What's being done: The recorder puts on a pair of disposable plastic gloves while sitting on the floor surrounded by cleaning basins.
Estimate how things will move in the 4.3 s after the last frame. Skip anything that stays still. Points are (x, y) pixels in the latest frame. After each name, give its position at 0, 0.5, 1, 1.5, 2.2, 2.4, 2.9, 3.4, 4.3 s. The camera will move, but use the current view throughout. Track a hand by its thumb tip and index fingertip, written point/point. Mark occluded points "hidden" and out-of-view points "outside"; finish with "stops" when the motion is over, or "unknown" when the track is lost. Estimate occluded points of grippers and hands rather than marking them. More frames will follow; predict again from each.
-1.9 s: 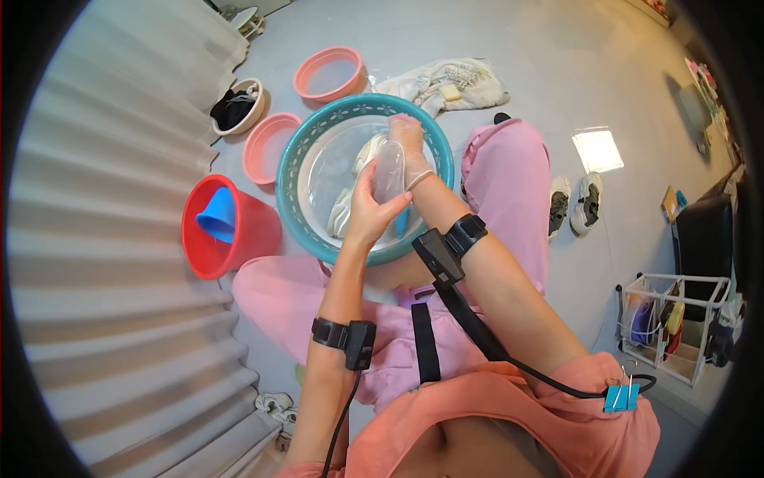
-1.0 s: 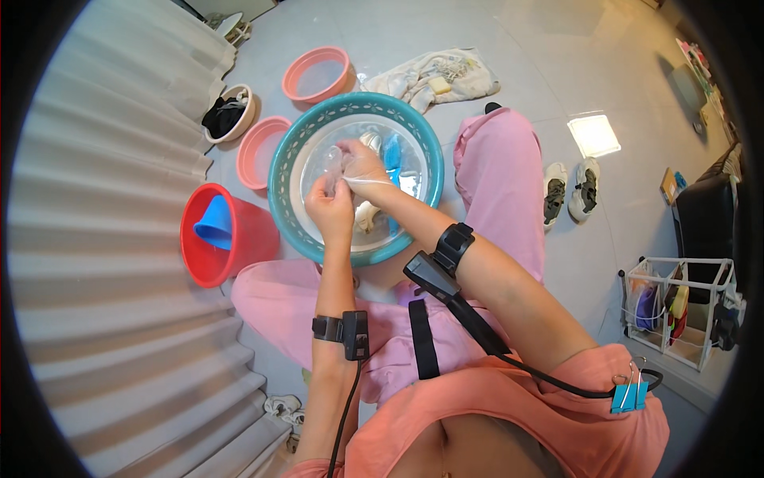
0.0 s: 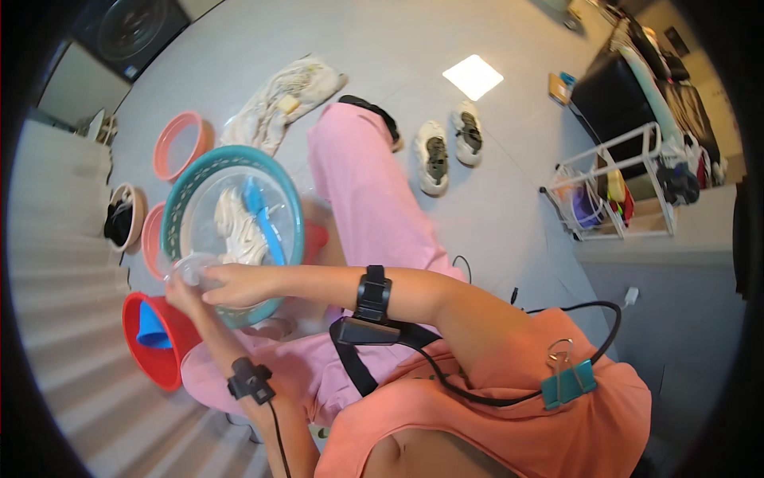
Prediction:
crumpled clear plastic glove: (195, 271) (176, 257) (188, 236) (202, 246) (471, 160) (486, 202) (483, 223) (463, 235) (463, 235)
left hand: (179, 271)/(179, 264) (153, 258)/(157, 240) (181, 247)/(171, 231) (205, 258)/(183, 234) (159, 276)/(163, 256) (160, 280)/(164, 261) (163, 284)/(168, 264) (142, 327)/(149, 302) (212, 398)/(194, 393)
right hand: (205, 303)/(199, 281) (214, 268)/(197, 219) (215, 234)/(205, 218) (223, 246)/(214, 230) (471, 159)/(468, 152) (486, 199)/(485, 197) (483, 221)/(487, 219) (476, 175)/(475, 180) (369, 209)/(373, 160)

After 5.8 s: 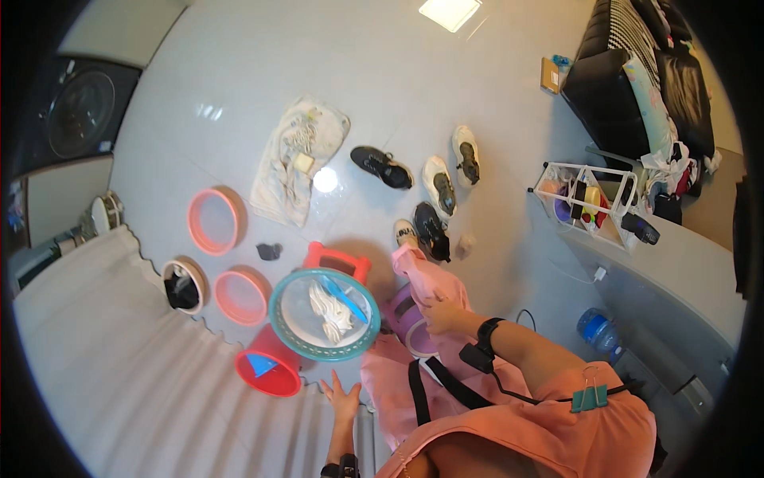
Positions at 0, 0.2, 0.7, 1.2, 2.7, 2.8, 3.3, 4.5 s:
left hand: (361, 385)/(331, 370) (352, 371)/(318, 355) (339, 301)/(305, 279) (318, 198)/(281, 188) outside outside outside unknown
right hand: (430, 327)/(426, 315) (444, 303)/(441, 297) (499, 287)/(498, 285) (505, 153)/(498, 156) (591, 2)/(582, 2) (592, 1)/(584, 2) outside outside

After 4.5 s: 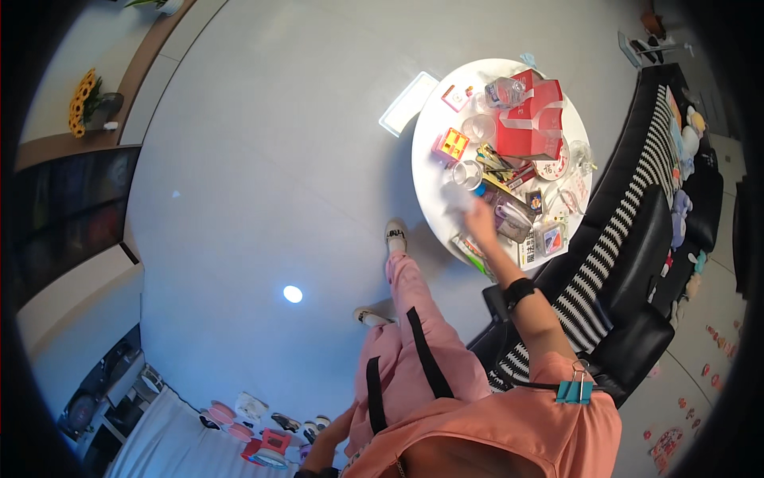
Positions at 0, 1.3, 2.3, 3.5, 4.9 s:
translucent disposable glove: (457, 198) (311, 467) outside outside outside
left hand: (362, 399)/(368, 388) (312, 469)/(306, 463) outside outside outside
right hand: (466, 210)/(463, 200) (293, 406)/(302, 396) outside/(298, 477) outside outside/(305, 477)

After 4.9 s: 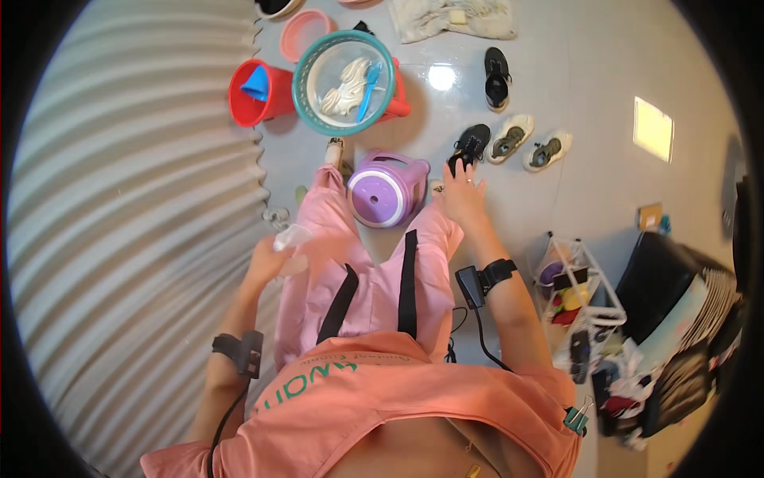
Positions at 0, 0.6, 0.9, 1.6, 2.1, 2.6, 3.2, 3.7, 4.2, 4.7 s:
translucent disposable glove: (290, 238) (297, 188) (290, 189) (300, 173) (296, 172) (371, 208) (391, 229) (395, 224) hidden hidden
purple plastic stool: (386, 190) (380, 187) (384, 197) (385, 196) (365, 196) hidden hidden hidden hidden hidden
left hand: (289, 249)/(285, 241) (299, 196)/(297, 175) (289, 191)/(288, 173) (301, 172)/(292, 155) (291, 175)/(286, 160) (372, 202)/(378, 199) (400, 227)/(407, 222) (401, 219)/(408, 213) (424, 224)/(431, 228) (427, 211)/(442, 206)
right hand: (435, 194)/(447, 164) (371, 185)/(379, 161) (381, 196)/(375, 178) (371, 224)/(366, 211) (369, 183)/(366, 175) (411, 236)/(393, 196) (432, 260)/(405, 217) (441, 245)/(410, 214) (428, 216)/(428, 207) (529, 259)/(534, 257)

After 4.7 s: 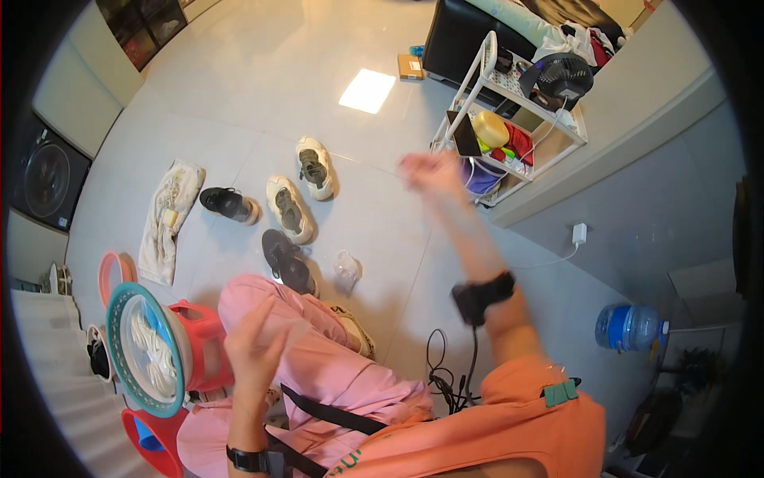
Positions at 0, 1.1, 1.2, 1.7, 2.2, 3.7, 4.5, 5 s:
translucent disposable glove: hidden (226, 377) (227, 381) (241, 395) (241, 395) (217, 428) (215, 404) (196, 371)
translucent disposable glove: hidden hidden hidden hidden hidden (228, 386) (242, 397) (243, 402)
left hand: (284, 329)/(269, 298) (218, 371)/(202, 356) (218, 374)/(203, 360) (222, 389)/(209, 378) (223, 389)/(209, 377) (192, 432)/(197, 411) (203, 414)/(200, 393) (236, 393)/(223, 378)
right hand: (404, 167)/(401, 160) (467, 135)/(481, 133) (459, 142)/(477, 140) (455, 148)/(471, 142) (458, 144)/(480, 137) (228, 386)/(212, 382) (208, 385)/(208, 383) (201, 381)/(204, 379)

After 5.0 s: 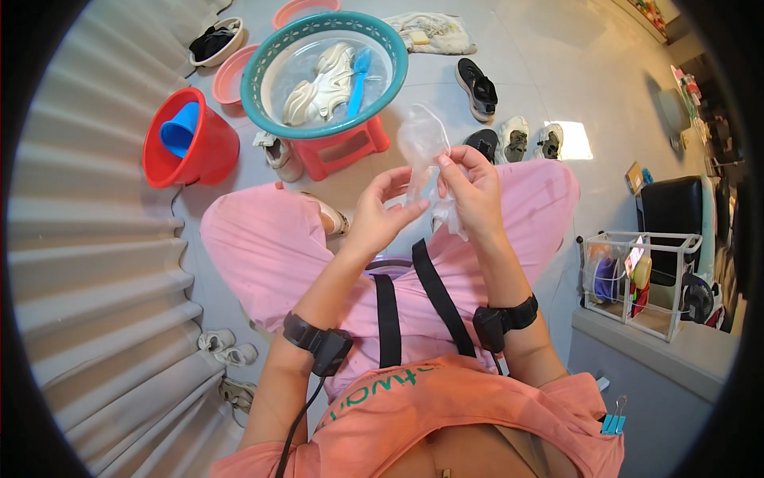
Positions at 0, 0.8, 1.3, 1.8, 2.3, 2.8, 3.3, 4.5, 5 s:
translucent disposable glove: (423, 143) (419, 201) (412, 214) (388, 194) (405, 192) (394, 196) (388, 182) (403, 200) (415, 197)
translucent disposable glove: (449, 216) (480, 200) (483, 216) (450, 245) (461, 237) (453, 236) (455, 229) (453, 222) (462, 219)
left hand: (419, 200)/(410, 175) (405, 191)/(421, 180) (392, 186)/(401, 191) (366, 154)/(380, 154) (367, 174)/(372, 177) (372, 180)/(359, 189) (358, 164)/(358, 170) (383, 167)/(387, 169) (392, 183)/(395, 180)
right hand: (441, 158)/(438, 160) (454, 168)/(449, 149) (450, 192)/(459, 192) (423, 208)/(417, 203) (434, 208)/(440, 208) (421, 219)/(421, 206) (439, 193)/(435, 188) (432, 190)/(441, 185) (448, 167)/(447, 162)

